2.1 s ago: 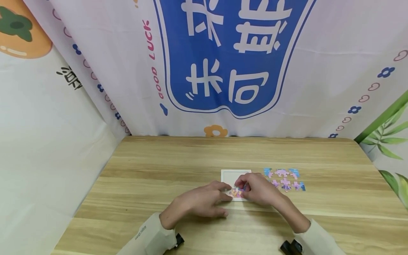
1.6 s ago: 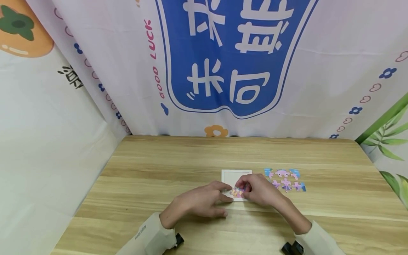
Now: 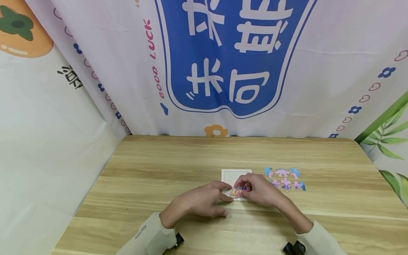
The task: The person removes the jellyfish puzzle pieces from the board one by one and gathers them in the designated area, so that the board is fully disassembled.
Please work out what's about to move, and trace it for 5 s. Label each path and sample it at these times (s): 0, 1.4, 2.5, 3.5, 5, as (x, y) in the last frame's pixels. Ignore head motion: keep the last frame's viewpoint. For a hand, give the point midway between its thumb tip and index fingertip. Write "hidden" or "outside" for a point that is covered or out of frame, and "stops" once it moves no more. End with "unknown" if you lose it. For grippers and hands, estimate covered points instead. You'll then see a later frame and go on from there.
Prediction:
pink and orange puzzle piece: (238, 192) (255, 195) (287, 197) stops
right hand: (232, 191) (249, 190) (281, 192) (283, 195) (276, 192)

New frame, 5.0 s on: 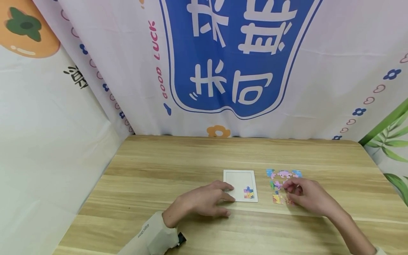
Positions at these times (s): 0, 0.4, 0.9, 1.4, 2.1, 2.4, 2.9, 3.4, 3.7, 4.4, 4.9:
blue and yellow corner puzzle piece: (249, 193) (249, 193) (249, 193) (248, 193) (249, 193) (249, 193) (249, 192) (249, 193) (250, 195) (262, 196) (278, 198)
left hand: (227, 207) (229, 207) (236, 204) stops
right hand: (278, 193) (266, 194) (254, 192) (246, 190) (243, 192) (244, 192) (244, 191) (243, 188) (244, 188) (256, 190) (271, 191)

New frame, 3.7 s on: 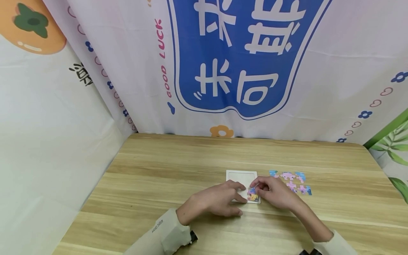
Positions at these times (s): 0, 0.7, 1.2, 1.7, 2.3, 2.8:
blue and yellow corner puzzle piece: (253, 196) (266, 198) (281, 199) (296, 201) (308, 203) (312, 205)
right hand: (247, 189) (260, 191) (274, 192) (290, 193) (301, 194) (304, 197)

